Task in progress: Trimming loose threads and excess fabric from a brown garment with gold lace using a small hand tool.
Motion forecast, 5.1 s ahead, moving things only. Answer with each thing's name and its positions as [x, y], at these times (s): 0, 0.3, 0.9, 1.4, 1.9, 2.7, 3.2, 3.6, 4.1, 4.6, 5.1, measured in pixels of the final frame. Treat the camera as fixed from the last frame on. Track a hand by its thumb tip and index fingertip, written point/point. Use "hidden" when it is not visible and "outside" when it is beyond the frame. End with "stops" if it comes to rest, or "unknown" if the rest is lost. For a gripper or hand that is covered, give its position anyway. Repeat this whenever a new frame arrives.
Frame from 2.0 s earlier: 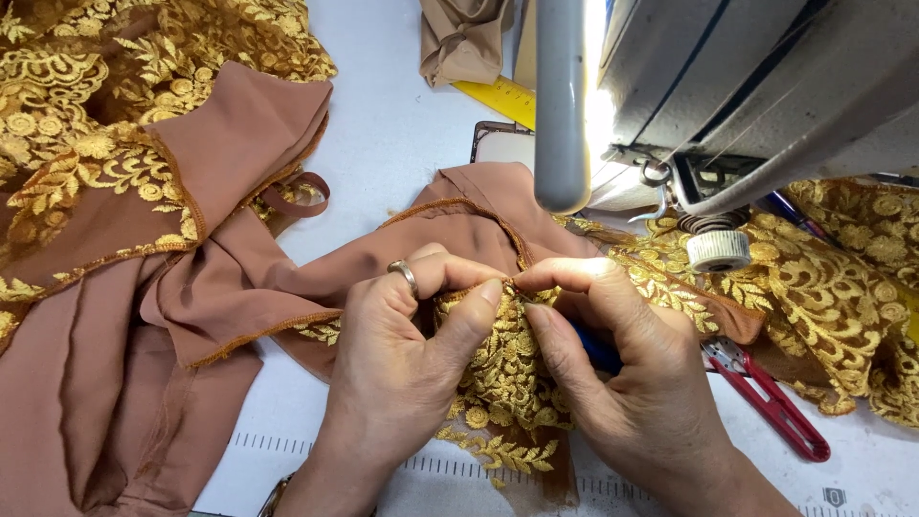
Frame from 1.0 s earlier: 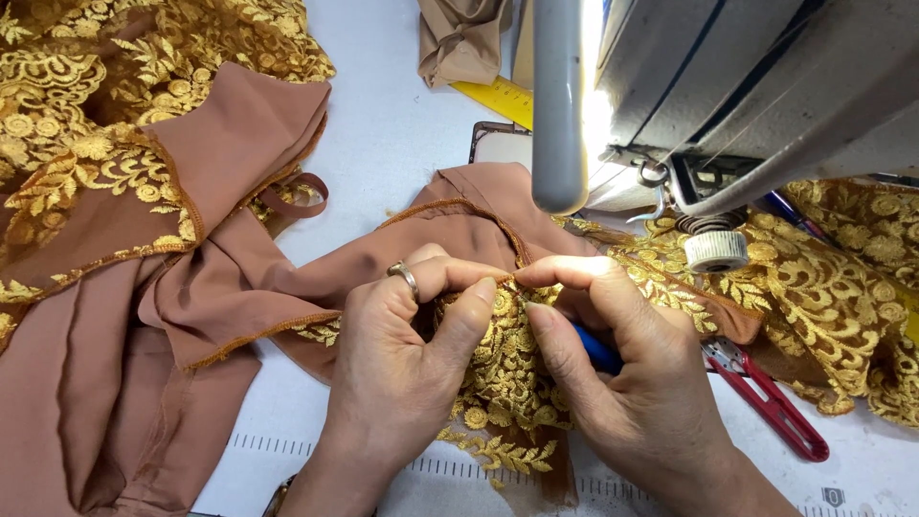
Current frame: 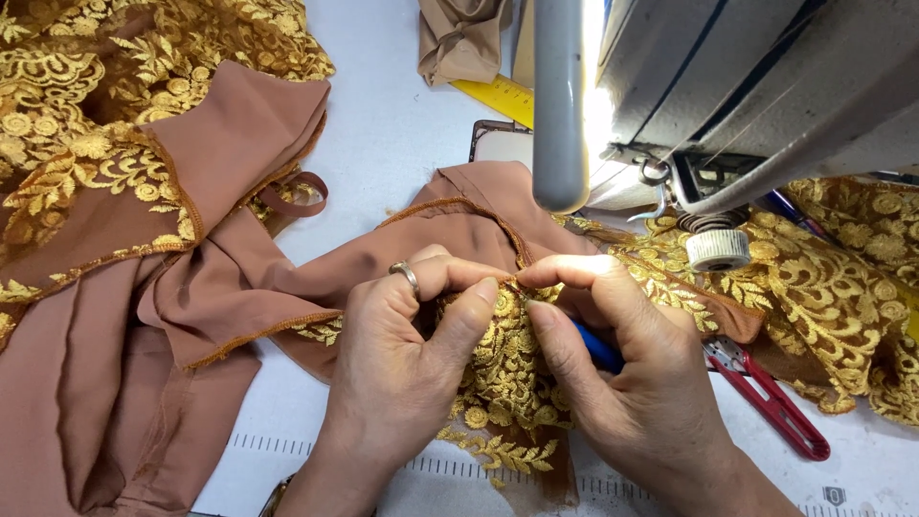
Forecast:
brown garment with gold lace: [505, 359] [505, 359] [504, 359] [505, 359] [505, 359] [504, 358] [505, 359] [513, 368] [524, 374] [528, 383] [519, 393]
blue seam ripper: [595, 346] [594, 346] [595, 347] [595, 347] [596, 347] [596, 347] [596, 347] [594, 345] [610, 340] [626, 335] [594, 344]
left hand: [491, 282]/[512, 298] [489, 280]/[513, 301] [487, 280]/[512, 297] [485, 280]/[510, 298] [487, 281]/[512, 298] [487, 281]/[511, 302] [485, 280]/[514, 298] [517, 305]/[529, 300] [506, 314]/[520, 303] [522, 308]/[526, 310] [492, 325]/[507, 341]
right hand: [533, 316]/[523, 286] [533, 316]/[524, 286] [533, 316]/[520, 284] [533, 316]/[520, 285] [533, 317]/[521, 286] [533, 316]/[524, 286] [533, 316]/[524, 286] [535, 311]/[525, 281] [563, 311]/[532, 295] [565, 315]/[548, 278] [517, 345]/[495, 301]

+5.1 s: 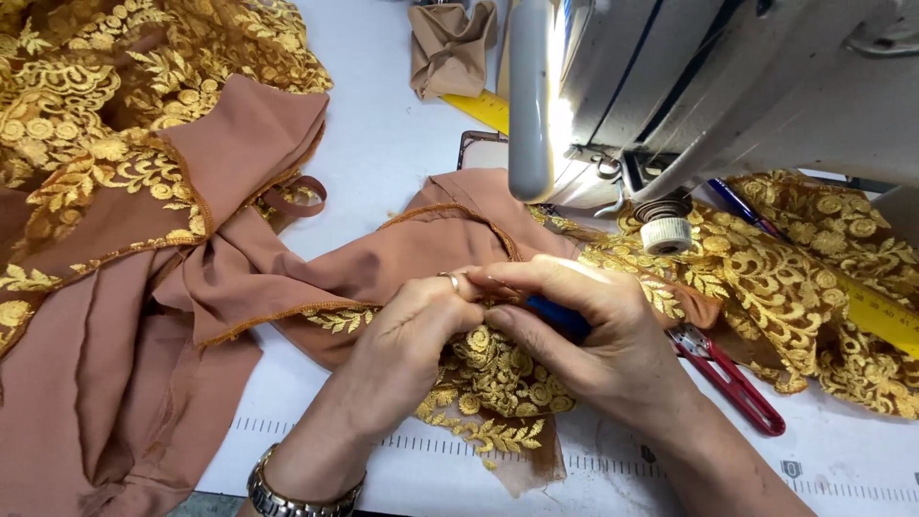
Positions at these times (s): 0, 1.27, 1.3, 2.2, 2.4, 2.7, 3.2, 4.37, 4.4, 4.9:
brown garment with gold lace: [495, 365] [482, 360] [482, 360] [495, 333] [496, 332] [490, 328] [491, 333] stops
blue seam ripper: [557, 314] [556, 307] [556, 307] [590, 281] [590, 286] [589, 300] [587, 323] [583, 325] stops
left hand: [473, 308]/[486, 323] [483, 311]/[479, 317] [485, 312]/[477, 320] [492, 273]/[486, 313] [486, 271]/[500, 288] [489, 273]/[505, 282] [491, 274]/[514, 278] [491, 285]/[512, 283] stops
right hand: [491, 317]/[473, 280] [519, 294]/[516, 298] [518, 294]/[518, 300] [541, 266]/[538, 268] [542, 275]/[528, 251] [569, 273]/[528, 257] [532, 290]/[508, 258] [529, 291]/[508, 265] [529, 292]/[508, 266] [522, 298]/[504, 265]

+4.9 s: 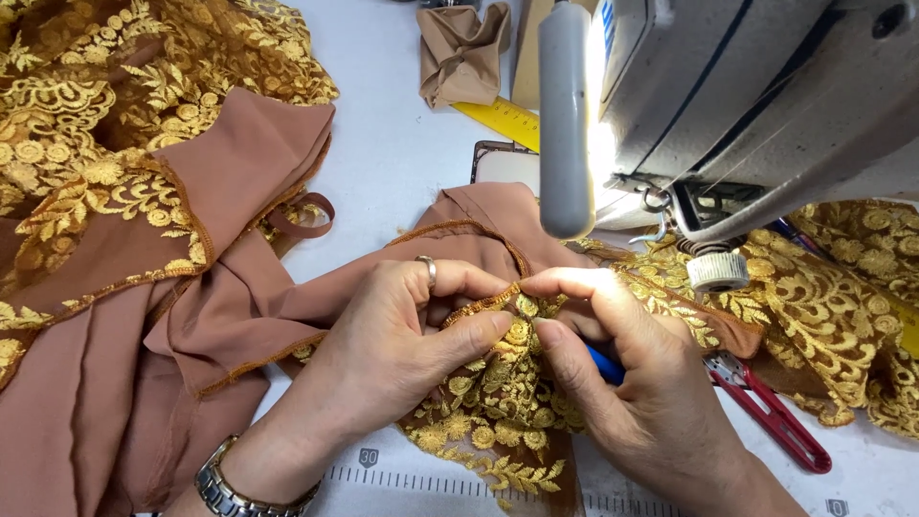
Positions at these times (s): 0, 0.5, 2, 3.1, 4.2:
blue seam ripper: [605, 363] [602, 362] [596, 358] [552, 293] [557, 289]
left hand: [510, 319]/[532, 313] [513, 318]/[534, 316] [499, 300]/[526, 324] [515, 299]/[511, 277] [518, 309]/[524, 283]
right hand: [543, 330]/[523, 294] [540, 330]/[524, 295] [537, 334]/[530, 298] [569, 304]/[541, 282] [582, 304]/[550, 286]

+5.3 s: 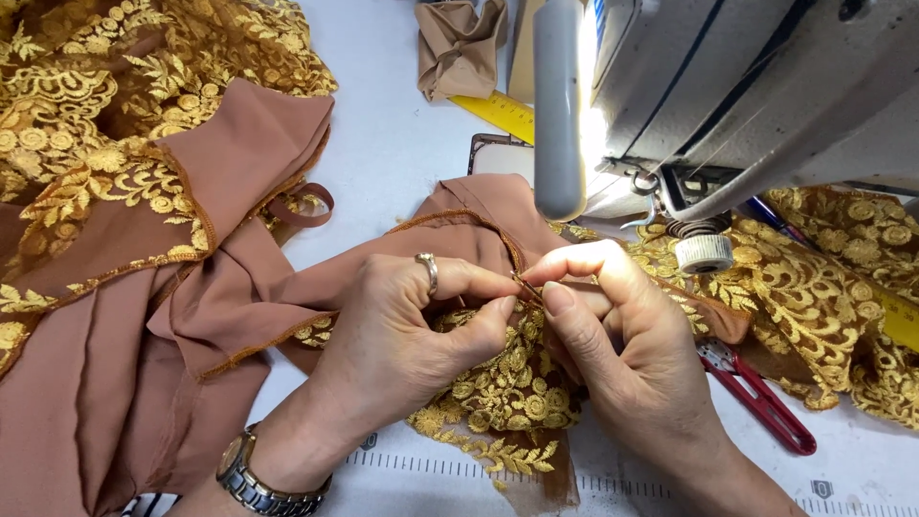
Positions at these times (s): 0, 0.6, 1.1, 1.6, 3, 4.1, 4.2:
blue seam ripper: [530, 290] [526, 293] [599, 357] [600, 309] [586, 317] [584, 300] [582, 296]
left hand: [510, 301]/[526, 298] [509, 309]/[516, 300] [508, 305]/[511, 304] [507, 278]/[499, 289] [513, 295]/[503, 300] [508, 321]/[505, 319] [506, 322]/[507, 322]
right hand: [549, 293]/[529, 281] [544, 297]/[524, 286] [538, 311]/[516, 289] [535, 299]/[532, 286] [527, 304]/[526, 311] [533, 300]/[548, 323] [537, 303]/[551, 324]

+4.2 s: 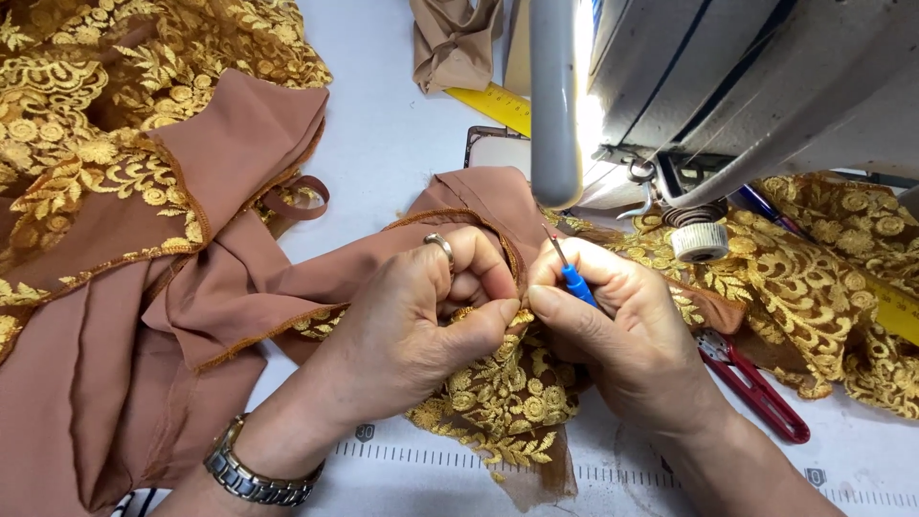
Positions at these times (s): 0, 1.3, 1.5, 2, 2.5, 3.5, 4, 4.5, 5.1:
brown garment with gold lace: [508, 368] [503, 392] [502, 394] [503, 372] [503, 369] [493, 361] [490, 365] [495, 372] [498, 368]
blue seam ripper: [577, 286] [570, 297] [566, 314] [612, 272] [599, 310] [618, 282] [607, 315] [618, 307] [638, 291]
left hand: [502, 313]/[503, 313] [525, 343]/[519, 354] [494, 346]/[501, 348] [491, 317]/[486, 324] [494, 311]/[495, 315] [473, 299]/[465, 305] [494, 304]/[477, 315] [508, 314]/[516, 314] [485, 314]/[483, 324]
right hand: [533, 293]/[546, 314] [542, 318]/[552, 339] [539, 338]/[558, 363] [579, 276]/[533, 286] [528, 312]/[533, 312] [572, 281]/[577, 315] [543, 310]/[546, 326] [549, 303]/[554, 314] [586, 284]/[578, 311]

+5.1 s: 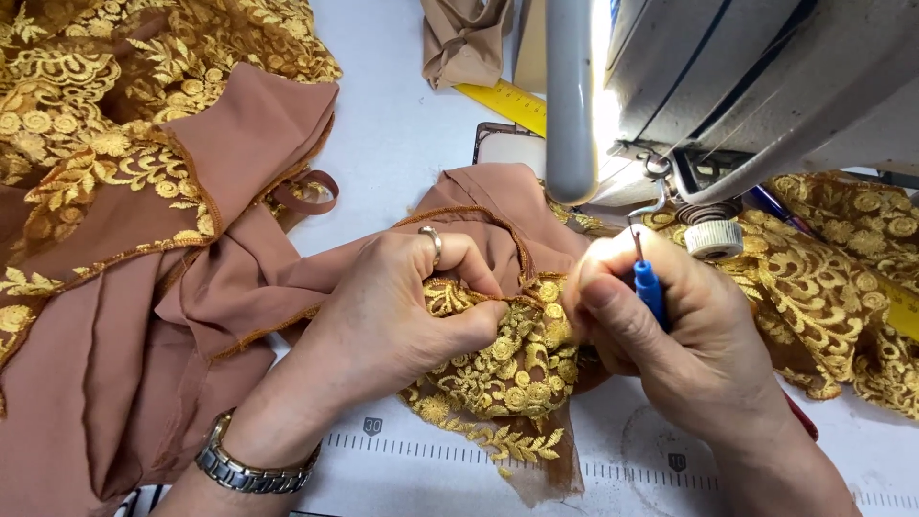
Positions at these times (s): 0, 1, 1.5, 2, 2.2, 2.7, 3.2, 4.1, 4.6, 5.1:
blue seam ripper: [648, 289] [609, 325] [617, 281] [596, 288] [604, 286] [613, 284] [584, 315] [580, 304] [582, 303] [600, 296]
left hand: [493, 310]/[491, 320] [495, 296]/[493, 304] [526, 333]/[509, 338] [518, 311]/[513, 324] [487, 312]/[481, 328] [484, 312]/[461, 320] [483, 312]/[476, 317] [494, 303]/[481, 318] [519, 318]/[518, 315] [503, 302]/[485, 311]
right hand: [595, 282]/[587, 308] [541, 348]/[525, 338] [568, 282]/[558, 308] [547, 289]/[557, 318] [558, 290]/[570, 319] [554, 279]/[569, 311] [526, 324]/[534, 319] [543, 305]/[554, 310] [538, 312]/[554, 316] [537, 302]/[594, 322]

